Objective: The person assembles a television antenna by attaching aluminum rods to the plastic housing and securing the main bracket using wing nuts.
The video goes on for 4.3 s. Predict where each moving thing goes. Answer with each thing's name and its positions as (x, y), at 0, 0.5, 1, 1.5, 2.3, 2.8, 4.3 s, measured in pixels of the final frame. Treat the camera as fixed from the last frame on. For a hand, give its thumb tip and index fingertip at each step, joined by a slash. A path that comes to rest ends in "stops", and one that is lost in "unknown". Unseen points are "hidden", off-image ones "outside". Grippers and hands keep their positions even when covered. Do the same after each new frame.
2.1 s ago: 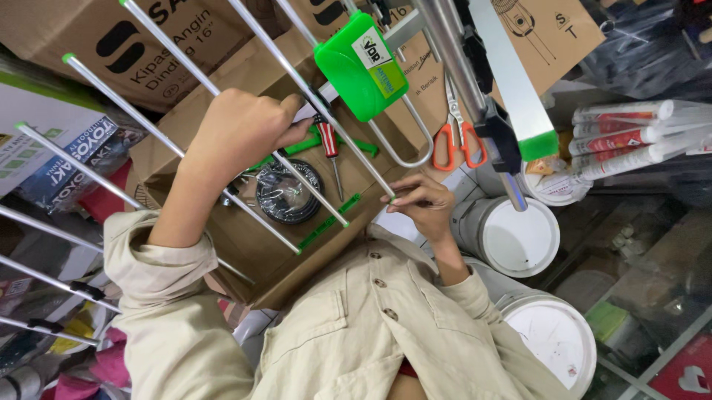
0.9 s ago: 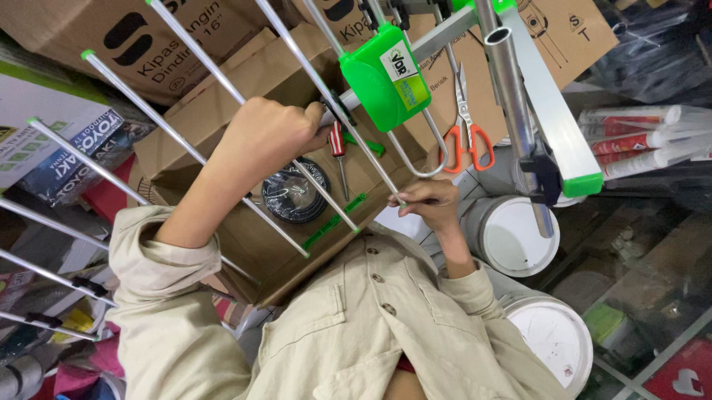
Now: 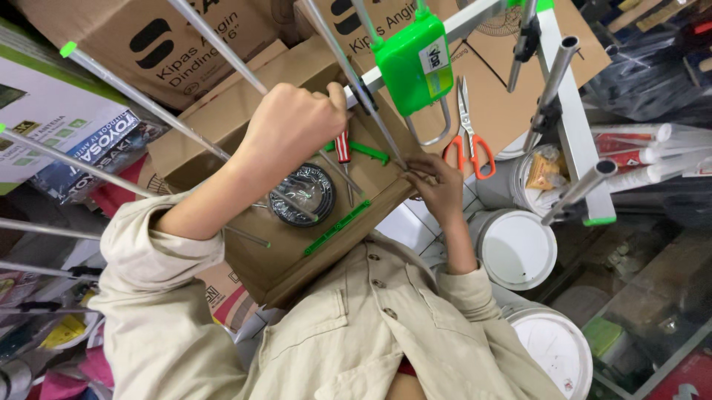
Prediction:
aluminum TV antenna with green fittings: (306, 120) (320, 118) (327, 136) (315, 134) (321, 145) (313, 129) (320, 118)
left hand: (318, 106)/(315, 106) (334, 109)/(339, 91) (330, 136)/(323, 108) (319, 132)/(320, 96) (342, 178)/(314, 125) (338, 142)/(334, 111) (327, 141)/(332, 90)
right hand: (406, 175)/(411, 158) (380, 155)/(384, 141) (374, 148)/(381, 144) (418, 111)/(457, 80) (409, 119)/(446, 86) (406, 95)/(442, 69) (346, 147)/(343, 140)

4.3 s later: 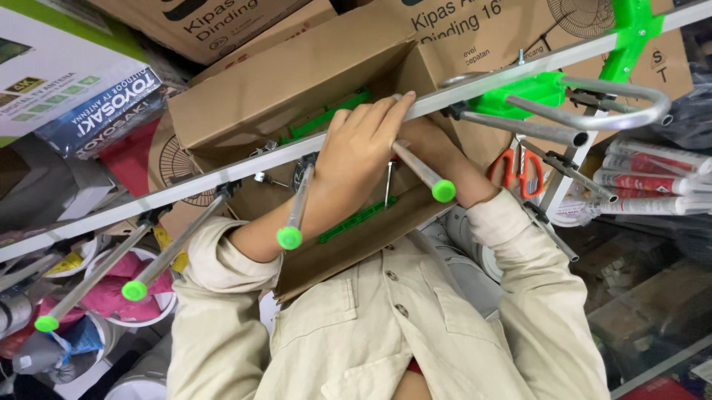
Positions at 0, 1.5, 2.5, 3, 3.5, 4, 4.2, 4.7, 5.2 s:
aluminum TV antenna with green fittings: (384, 120) (385, 133) (369, 110) (376, 116) (375, 110) (384, 108) (385, 106) (389, 111) (386, 118)
wrapped black cable coil: (348, 227) (348, 227) (348, 227) (316, 203) (361, 175) (384, 174) (386, 168) (399, 177) (399, 177)
left hand: (383, 144)/(408, 93) (417, 175)/(425, 153) (296, 188)/(263, 150) (320, 158)/(330, 147) (341, 167)/(332, 151) (347, 160)/(337, 146) (345, 160)/(339, 148) (340, 160)/(340, 150) (331, 163)/(338, 154)
right hand: (390, 142)/(387, 134) (391, 148)/(383, 129) (375, 131)/(376, 128) (351, 197)/(345, 151) (386, 181)/(383, 132) (401, 164)/(402, 135) (398, 140)/(395, 130) (323, 158)/(313, 144) (375, 197)/(373, 189)

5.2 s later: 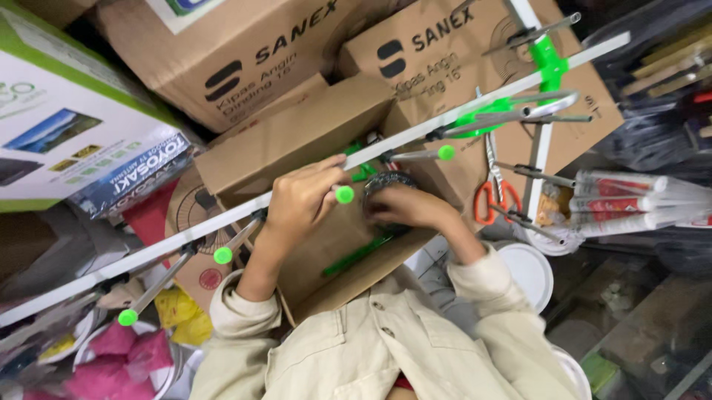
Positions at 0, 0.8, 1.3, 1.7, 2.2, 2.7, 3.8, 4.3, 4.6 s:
aluminum TV antenna with green fittings: (378, 149) (380, 148) (378, 147) (378, 144) (378, 144) (381, 147) (379, 146) (378, 139) (383, 134)
small green end cap: hidden hidden hidden hidden hidden (502, 112) (490, 107) (489, 100) (496, 66)
left hand: (337, 188)/(342, 180) (344, 183)/(335, 183) (340, 182)/(334, 184) (328, 174)/(328, 183) (334, 181)/(326, 184) (337, 185)/(326, 186) (323, 176)/(324, 181) (333, 173)/(328, 178) (333, 164)/(334, 169)
right hand: (375, 222)/(372, 216) (511, 110)/(526, 103) (507, 112)/(523, 103) (488, 105)/(510, 93) (489, 111)/(501, 104) (537, 117)/(466, 114) (510, 112)/(452, 107) (449, 155)/(458, 124) (407, 170)/(416, 148)

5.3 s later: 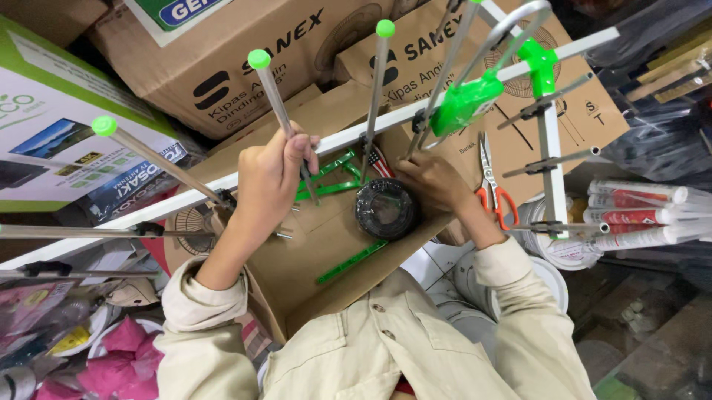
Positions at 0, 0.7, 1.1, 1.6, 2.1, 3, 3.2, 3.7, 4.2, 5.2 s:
aluminum TV antenna with green fittings: (365, 131) (380, 155) (378, 166) (390, 153) (384, 161) (395, 164) (393, 163) (399, 159) (403, 167) (406, 174)
left hand: (302, 133)/(309, 145) (302, 125)/(311, 146) (333, 173)/(306, 177) (347, 157)/(312, 174) (340, 164)/(320, 174) (351, 166)/(334, 178) (350, 163)/(338, 172) (356, 162)/(340, 173) (360, 167)/(342, 178) (359, 165)/(347, 181)
right hand: (399, 178)/(398, 165) (435, 191)/(448, 193) (429, 195)/(441, 198) (448, 180)/(458, 184) (429, 193)/(441, 191) (398, 215)/(400, 222) (402, 212)/(397, 219) (405, 209)/(403, 209) (404, 208)/(404, 204) (408, 204)/(407, 203)

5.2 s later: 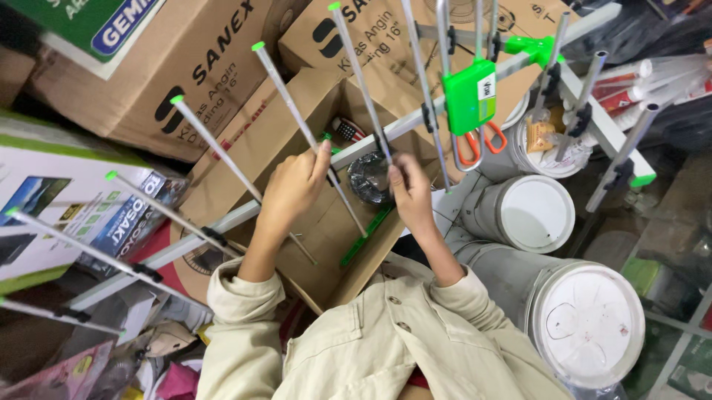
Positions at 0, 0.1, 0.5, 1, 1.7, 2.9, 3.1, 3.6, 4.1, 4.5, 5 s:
aluminum TV antenna with green fittings: (379, 138) (383, 139) (385, 143) (387, 138) (383, 133) (373, 123) (372, 120) (378, 126) (381, 124) (381, 125) (400, 135)
left hand: (328, 145)/(323, 165) (329, 144)/(321, 168) (334, 154)/(323, 173) (242, 192)/(224, 171) (266, 184)/(265, 178) (256, 182)/(257, 174) (254, 179)/(255, 170) (262, 181)/(262, 173) (265, 181)/(264, 175) (265, 181)/(264, 174) (191, 250)/(148, 238)
right hand: (391, 168)/(390, 167) (399, 171)/(413, 161) (350, 205)/(349, 213) (355, 204)/(354, 215) (361, 207)/(358, 200) (452, 151)/(452, 151) (442, 161)/(458, 145) (408, 184)/(415, 172) (362, 232)/(374, 200) (367, 214)/(365, 207) (363, 206)/(358, 200)

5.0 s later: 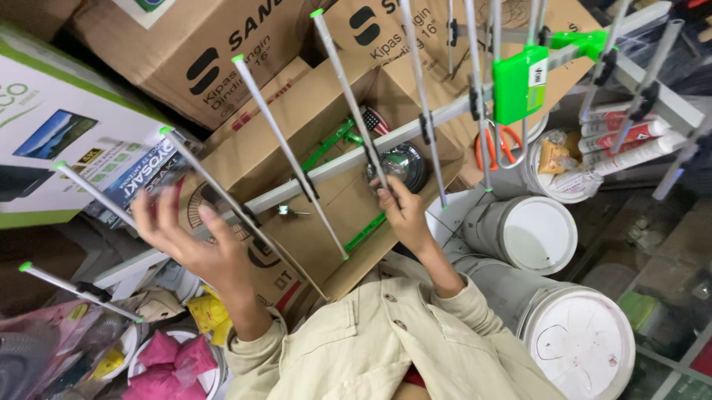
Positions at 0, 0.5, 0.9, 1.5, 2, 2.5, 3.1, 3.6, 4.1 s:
aluminum TV antenna with green fittings: (426, 124) (486, 114) (496, 85) (513, 59) (519, 66) (503, 21) (491, 8) (495, 15) (500, 18)
left hand: (208, 205)/(168, 186) (213, 201)/(214, 188) (276, 208)/(262, 183) (359, 161)/(329, 144) (353, 153)/(329, 156) (357, 155)/(321, 152) (335, 158)/(315, 156) (338, 163)/(319, 155) (341, 163)/(323, 147)
right hand: (379, 191)/(373, 185) (415, 195)/(405, 186) (439, 162)/(430, 156) (468, 124)/(464, 116) (411, 171)/(410, 170) (417, 151)/(413, 134) (425, 193)/(437, 175) (389, 209)/(380, 213) (385, 206)/(379, 200)

